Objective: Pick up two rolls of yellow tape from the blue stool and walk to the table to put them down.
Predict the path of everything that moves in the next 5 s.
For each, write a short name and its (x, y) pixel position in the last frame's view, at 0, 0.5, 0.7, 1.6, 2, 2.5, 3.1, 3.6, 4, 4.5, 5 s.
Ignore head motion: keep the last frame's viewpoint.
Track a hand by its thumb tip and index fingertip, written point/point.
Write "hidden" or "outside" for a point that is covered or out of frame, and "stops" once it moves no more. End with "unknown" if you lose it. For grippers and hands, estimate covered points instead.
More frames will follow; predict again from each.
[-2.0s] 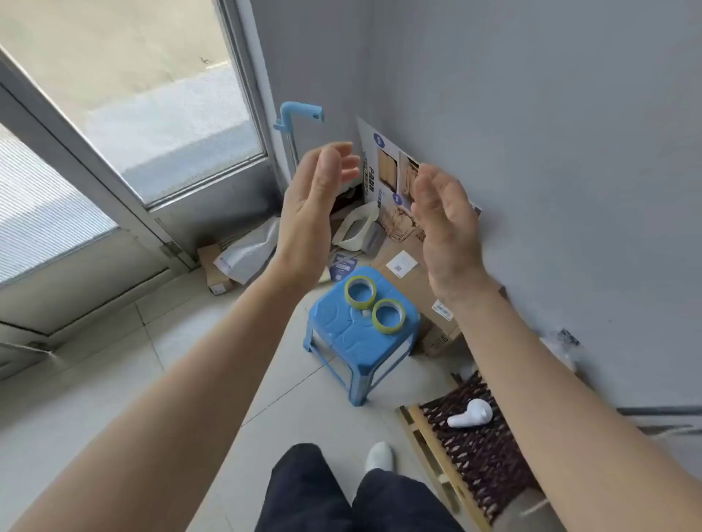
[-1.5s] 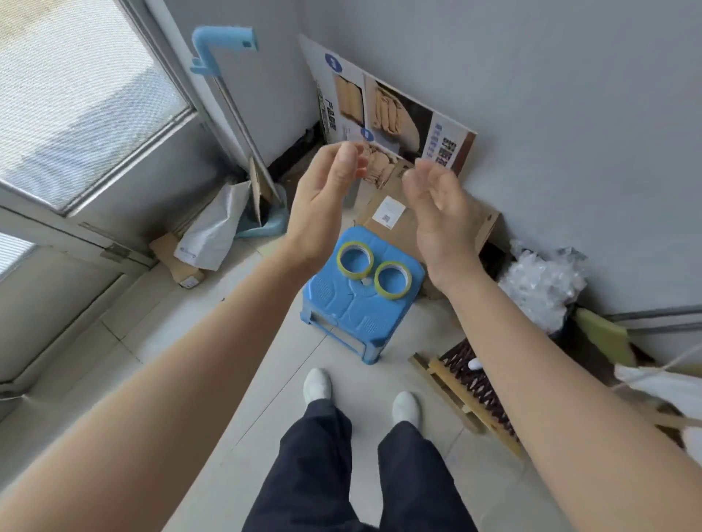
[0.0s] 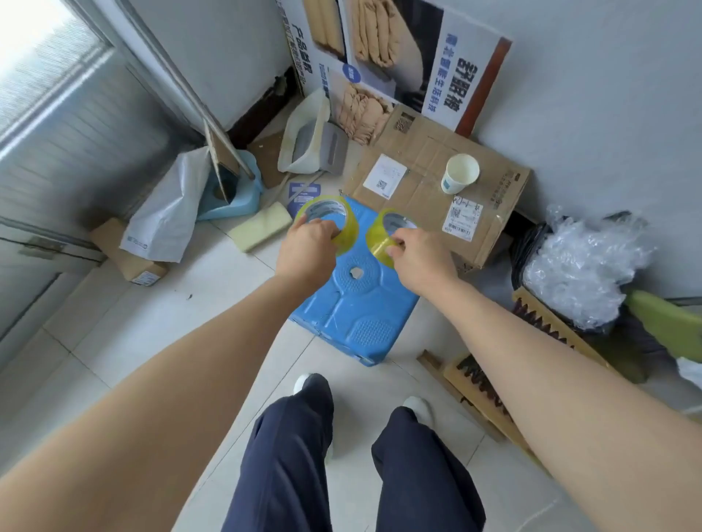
yellow tape roll: (328, 224) outside hidden hidden hidden hidden hidden hidden hidden hidden hidden
yellow tape roll: (392, 238) outside hidden hidden hidden hidden hidden hidden hidden hidden hidden
left hand: (329, 234)/(328, 242) outside unknown
right hand: (392, 240)/(392, 242) outside unknown

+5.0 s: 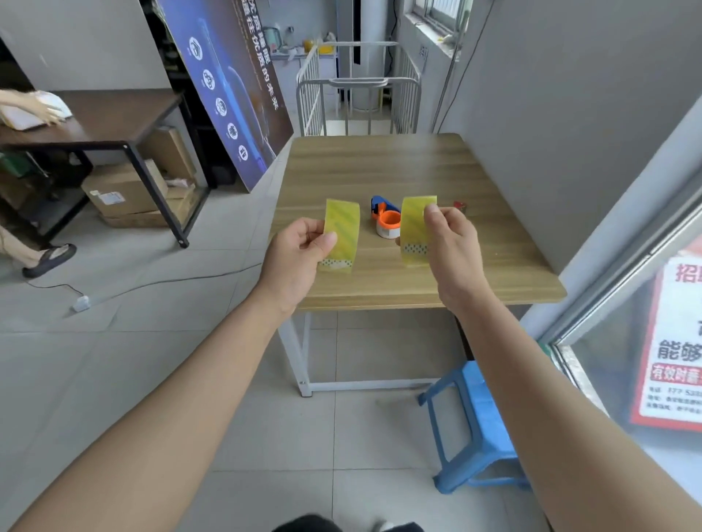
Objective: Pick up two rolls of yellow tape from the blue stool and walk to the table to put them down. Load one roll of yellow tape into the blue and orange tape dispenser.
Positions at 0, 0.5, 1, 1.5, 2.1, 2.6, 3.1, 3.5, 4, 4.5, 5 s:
yellow tape roll: (340, 235) (337, 185) (339, 196) (338, 221) (333, 234) stops
yellow tape roll: (418, 230) (384, 180) (372, 192) (372, 219) (370, 242) stops
blue and orange tape dispenser: (386, 214) (386, 214) (386, 214) (386, 214) (386, 214) (386, 214) (385, 215) (381, 191) (363, 145) (363, 138) (358, 129)
empty white tape core: (388, 227) (388, 227) (388, 227) (388, 227) (388, 227) (388, 227) (388, 227) (377, 202) (366, 157) (350, 142) (343, 134)
left hand: (334, 233)/(337, 229) (330, 177)/(336, 175) (336, 184)/(338, 186) (336, 219)/(338, 220) (321, 233)/(329, 237) (345, 207)/(349, 206) (339, 190)/(345, 190) (358, 174)/(365, 172) (358, 159)/(359, 163) (355, 154)/(351, 145) (340, 145)/(334, 145)
right hand: (431, 205)/(418, 220) (379, 182)/(378, 171) (367, 190)/(367, 185) (378, 224)/(367, 224) (376, 249)/(361, 245) (388, 211)/(388, 211) (396, 218)/(400, 220) (386, 198)/(386, 202) (362, 140)/(368, 149) (352, 135)/(354, 139) (347, 128)/(345, 124)

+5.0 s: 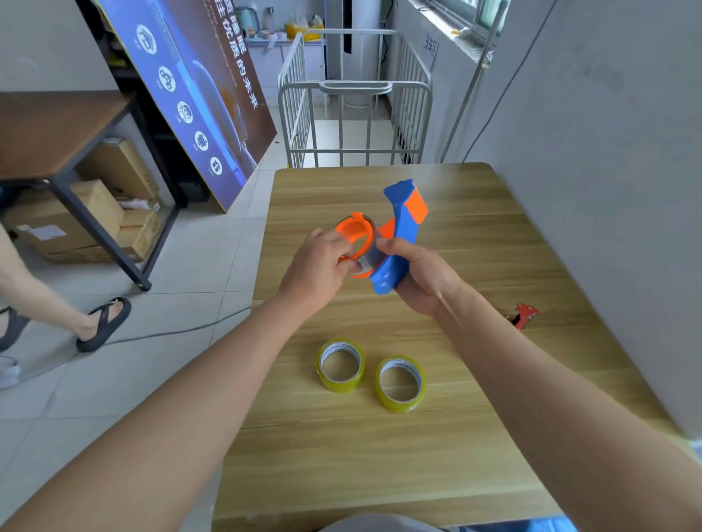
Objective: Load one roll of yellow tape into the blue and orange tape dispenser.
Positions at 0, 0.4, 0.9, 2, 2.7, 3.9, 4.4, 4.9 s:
yellow tape roll: (341, 365) (341, 365) (341, 365) (341, 365) (343, 365) (324, 254) (323, 252) (319, 249)
blue and orange tape dispenser: (389, 236) (395, 234) (405, 255) (397, 282) (388, 290) (400, 243) (387, 240) (385, 241)
empty white tape core: (363, 249) (366, 248) (351, 244) (312, 316) (307, 322) stops
left hand: (357, 265)/(347, 264) (356, 256)/(351, 261) (343, 240)/(338, 244) (300, 328)/(306, 335) (333, 381)/(339, 366) (316, 242)/(323, 242) stops
right hand: (373, 243)/(368, 237) (378, 238)/(377, 238) (385, 262)/(397, 265) (397, 282)/(395, 282) (384, 291)/(386, 292) (386, 248)/(394, 246) (369, 246)/(377, 243) (368, 249)/(375, 245)

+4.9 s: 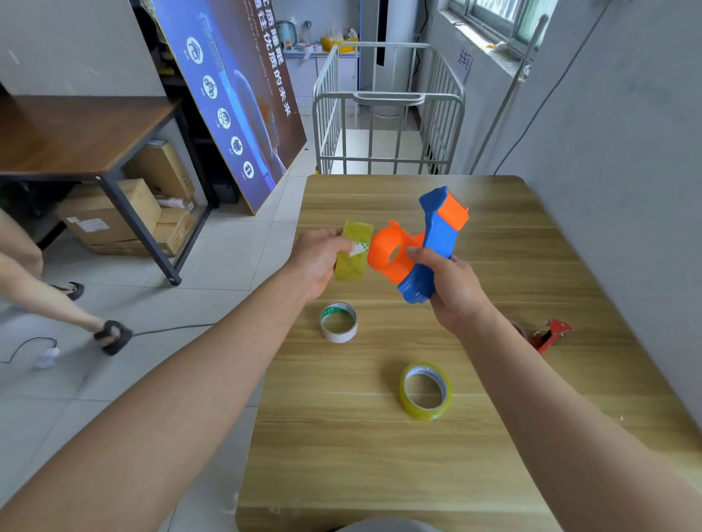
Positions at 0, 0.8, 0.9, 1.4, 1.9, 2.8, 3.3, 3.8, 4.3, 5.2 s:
yellow tape roll: (354, 251) (361, 258) (362, 259) (372, 262) (369, 260) (373, 251) (376, 248) (359, 261) (361, 254) (365, 250)
blue and orange tape dispenser: (424, 245) (438, 229) (440, 228) (444, 227) (415, 234) (433, 225) (438, 223) (427, 228) (413, 240) (408, 243)
left hand: (354, 246)/(360, 238) (366, 248)/(371, 244) (366, 241)/(369, 241) (382, 260)/(386, 241) (366, 243)/(367, 210) (394, 257)/(366, 213) (393, 250)/(378, 220) (369, 257)/(354, 223) (374, 241)/(343, 220) (382, 225)/(337, 225)
right hand: (405, 253)/(410, 249) (416, 234)/(432, 238) (416, 235)/(433, 238) (415, 233)/(441, 232) (390, 250)/(403, 240) (406, 239)/(415, 229) (409, 235)/(423, 227) (399, 246)/(424, 232) (384, 259)/(407, 240) (383, 263)/(400, 249)

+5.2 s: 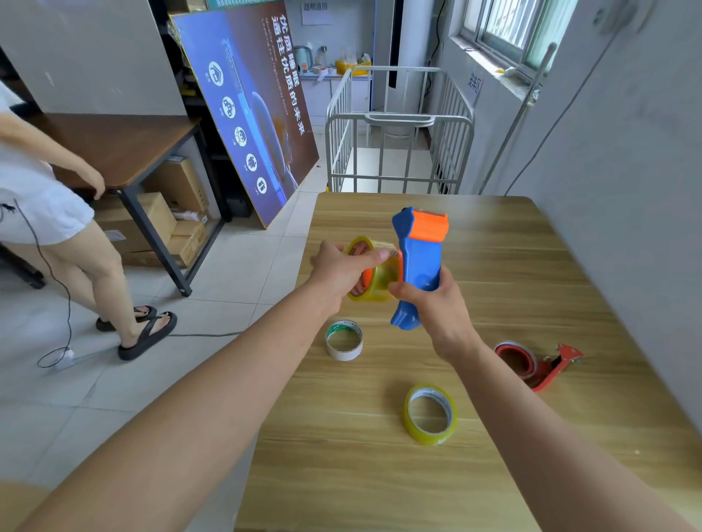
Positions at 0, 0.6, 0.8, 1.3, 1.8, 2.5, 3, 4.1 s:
yellow tape roll: (372, 270) (376, 279) (384, 274) (398, 261) (393, 265) (390, 273) (385, 277) (374, 355)
blue and orange tape dispenser: (415, 265) (407, 261) (416, 260) (417, 286) (410, 293) (396, 302) (389, 305) (388, 331)
left hand: (388, 247)/(345, 245) (403, 252)/(401, 275) (406, 263)/(407, 275) (401, 271)/(400, 254) (398, 274)/(400, 251) (384, 275)/(388, 261) (384, 270)/(383, 268) (348, 262)/(350, 260)
right hand: (389, 285)/(406, 271) (386, 287)/(385, 264) (393, 296)/(382, 270) (394, 329)/(385, 298) (394, 334)/(382, 308) (392, 339)/(381, 321) (392, 344)/(382, 325) (380, 365)/(376, 361)

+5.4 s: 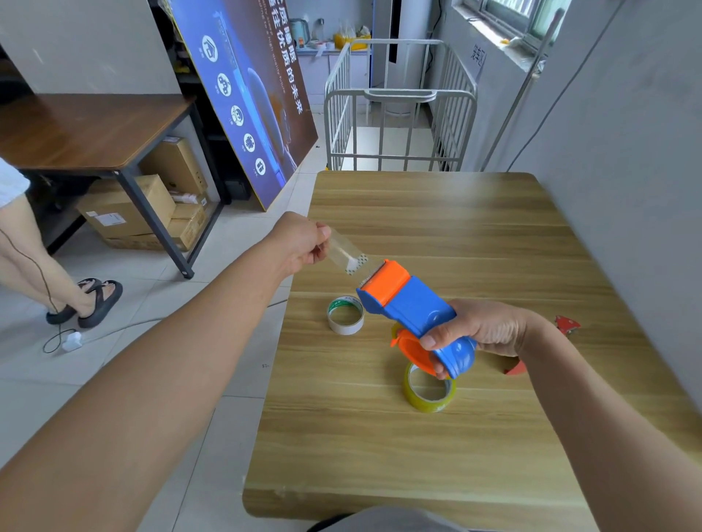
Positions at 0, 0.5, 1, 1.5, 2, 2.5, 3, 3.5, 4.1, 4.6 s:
yellow tape roll: (410, 342) (425, 337) (436, 333) (418, 324) (428, 314) (423, 310) (419, 307) hidden hidden hidden
blue and orange tape dispenser: (417, 318) (421, 321) (412, 297) (405, 282) (413, 276) (409, 291) (402, 306) (399, 308) stops
left hand: (325, 236)/(329, 234) (335, 220)/(339, 222) (383, 254)/(387, 257) (385, 271)/(396, 272) (381, 285)/(393, 261) (388, 305)/(387, 288) (388, 329)/(387, 311) (387, 338)/(379, 320) (378, 349)/(365, 335) (353, 353)/(354, 335)
right hand: (416, 348)/(420, 354) (408, 345)/(415, 352) (385, 297)/(399, 311) (396, 296)/(388, 291) (398, 297)/(404, 286) (401, 313)/(410, 310) (402, 328)/(407, 323) (402, 329)/(405, 321) (396, 326)/(397, 322) (400, 329)/(403, 324)

